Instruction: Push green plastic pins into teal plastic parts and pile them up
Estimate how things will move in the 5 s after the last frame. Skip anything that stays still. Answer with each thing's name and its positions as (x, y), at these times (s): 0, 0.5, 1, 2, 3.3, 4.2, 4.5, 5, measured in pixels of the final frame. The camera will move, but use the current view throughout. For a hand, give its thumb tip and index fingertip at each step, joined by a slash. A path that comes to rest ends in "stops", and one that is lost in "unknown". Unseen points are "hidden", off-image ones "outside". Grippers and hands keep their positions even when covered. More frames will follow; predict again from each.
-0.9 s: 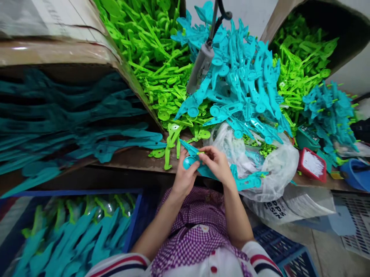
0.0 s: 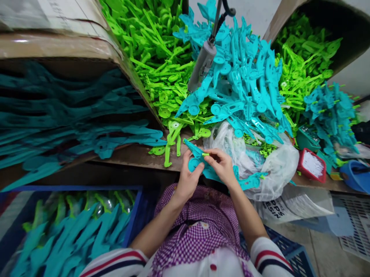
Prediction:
teal bow-shaped plastic part: (217, 174) (222, 176) (220, 175) outside hidden hidden hidden hidden
teal bow-shaped plastic part: (242, 125) (242, 125) (242, 125) (242, 125) (241, 126) (232, 168) (211, 202) (212, 202)
left hand: (204, 164)/(194, 148) (205, 165)/(196, 149) (176, 148)/(164, 130) (224, 182)/(222, 178) (227, 125)/(222, 110) (208, 196)/(210, 186) (182, 180)/(186, 164) (172, 169)/(174, 168)
right hand: (206, 158)/(204, 152) (203, 160)/(200, 156) (276, 174)/(277, 162) outside (240, 146)/(236, 141) (235, 217)/(233, 199) (240, 236)/(232, 219) (272, 204)/(265, 191)

